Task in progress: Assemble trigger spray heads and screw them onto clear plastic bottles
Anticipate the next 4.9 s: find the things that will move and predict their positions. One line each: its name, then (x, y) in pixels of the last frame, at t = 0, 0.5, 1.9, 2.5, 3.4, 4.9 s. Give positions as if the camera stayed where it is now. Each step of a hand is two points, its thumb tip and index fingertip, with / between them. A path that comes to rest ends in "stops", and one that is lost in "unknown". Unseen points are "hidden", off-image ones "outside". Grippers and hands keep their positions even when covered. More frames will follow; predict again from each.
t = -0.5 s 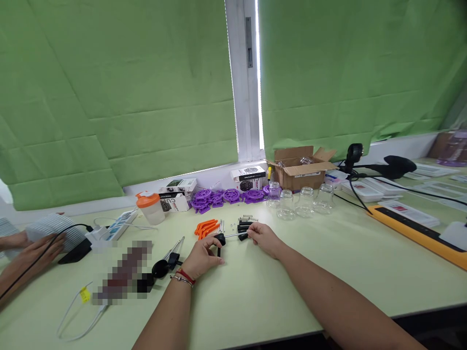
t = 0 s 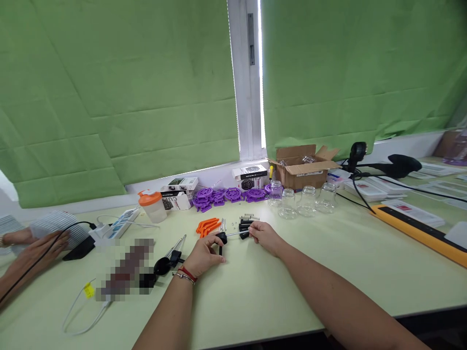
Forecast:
black spray head with dip tube: (223, 238) (222, 238) (220, 243) (220, 245) (220, 242) (165, 244)
left hand: (228, 261)/(222, 249) (227, 261)/(222, 248) (223, 266)/(217, 242) (224, 276)/(222, 235) (226, 259)/(223, 235) (177, 244)/(167, 242)
right hand: (249, 229)/(252, 235) (249, 229)/(253, 235) (249, 237)/(249, 241) (252, 244)/(252, 241) (255, 244)/(254, 240) (254, 235)/(249, 229)

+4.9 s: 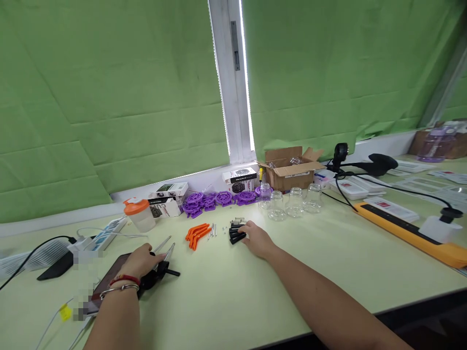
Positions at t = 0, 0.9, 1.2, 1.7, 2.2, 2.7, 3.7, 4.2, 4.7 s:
black plastic trigger lever: (238, 238) (238, 243) (233, 245) (220, 247) (215, 247) (218, 248) stops
small metal spring: hidden hidden hidden hidden hidden hidden (234, 223) (227, 237) hidden
left hand: (165, 254)/(154, 252) (224, 251)/(221, 243) (228, 257)/(226, 241) (226, 245)/(224, 247) (223, 243)/(219, 248) (225, 245)/(221, 249) (226, 245)/(221, 249) (226, 245)/(224, 247) (227, 247)/(228, 245)
right hand: (244, 240)/(239, 233) (243, 245)/(239, 242) (239, 245)/(235, 245) (239, 230)/(234, 230) (241, 223)/(238, 226) (242, 221)/(239, 223) (240, 225)/(236, 227) (225, 233)/(224, 234) (224, 241)/(221, 242)

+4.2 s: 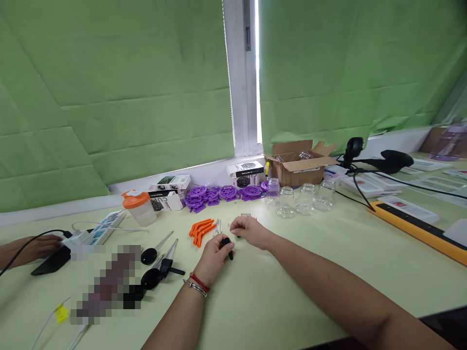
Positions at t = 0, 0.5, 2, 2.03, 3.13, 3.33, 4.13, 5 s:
black plastic trigger lever: (228, 247) (229, 248) (230, 247) (229, 248) (229, 249) (229, 250) (225, 255) (203, 267)
left hand: (235, 244)/(232, 245) (236, 246)/(236, 243) (237, 245)/(234, 246) (237, 245)/(234, 246) (237, 247)/(237, 247) (237, 246)/(236, 246) (231, 248)/(229, 238) (208, 254)/(206, 259)
right hand: (233, 231)/(232, 232) (232, 240)/(229, 240) (252, 213)/(247, 206) (250, 214)/(245, 206) (233, 239)/(227, 232) (234, 240)/(226, 240) (235, 238)/(225, 238) (253, 224)/(246, 224)

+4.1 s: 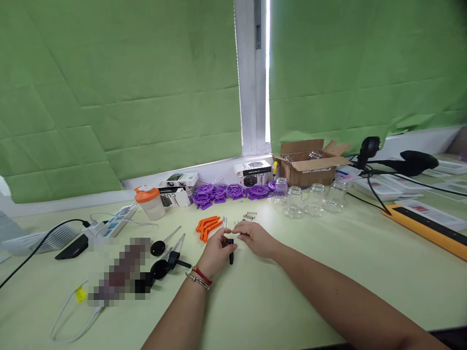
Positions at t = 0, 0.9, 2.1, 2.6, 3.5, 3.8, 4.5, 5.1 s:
black plastic trigger lever: (231, 251) (209, 261) hidden (207, 251) stops
black plastic trigger lever: (251, 229) (251, 229) (243, 218) (234, 240) (237, 245) stops
left hand: (236, 245)/(235, 235) (214, 250)/(211, 254) (234, 235)/(232, 227) (241, 238)/(238, 242) (246, 246)/(240, 250) stops
right hand: (240, 235)/(231, 235) (259, 222)/(252, 222) (251, 223)/(248, 223) (255, 218)/(249, 217) (258, 219)/(254, 218) (259, 218)/(255, 217) (256, 218)/(253, 219) (259, 219)/(256, 221)

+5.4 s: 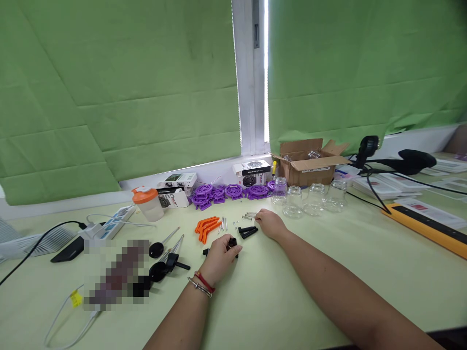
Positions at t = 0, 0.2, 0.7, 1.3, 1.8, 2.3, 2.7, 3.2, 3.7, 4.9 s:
small metal spring: hidden hidden hidden hidden hidden hidden hidden hidden (251, 219) (236, 233)
left hand: (242, 246)/(237, 250) (242, 247)/(238, 251) (243, 248)/(239, 251) (244, 247)/(245, 245) (244, 247)/(246, 242) (244, 247)/(245, 245) (243, 249)/(238, 253) stops
right hand: (258, 219)/(256, 222) (258, 219)/(255, 221) (245, 227)/(240, 225) (241, 241)/(233, 244) (241, 240)/(232, 244) (241, 241)/(231, 244) (258, 215)/(252, 213) (256, 222)/(248, 225) (256, 222)/(251, 224) (240, 231)/(238, 230)

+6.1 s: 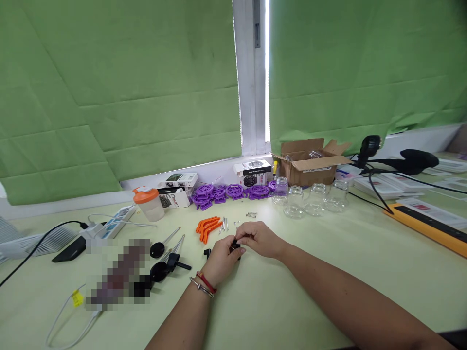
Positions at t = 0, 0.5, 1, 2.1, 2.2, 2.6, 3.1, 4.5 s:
black plastic trigger lever: (236, 247) (234, 248) (228, 249) (215, 261) (215, 261) (215, 262) (215, 266) hidden
left hand: (244, 249)/(242, 250) (243, 248)/(240, 250) (235, 247)/(232, 244) (217, 248)/(217, 252) (216, 248)/(216, 253) (214, 247)/(214, 253) (214, 245)/(216, 248) (219, 238)/(221, 243)
right hand: (240, 240)/(237, 244) (240, 244)/(239, 245) (248, 227)/(244, 229) (254, 224)/(248, 225) (253, 227)/(247, 229) (251, 230)/(246, 234) (251, 225)/(245, 226) (246, 233)/(246, 235)

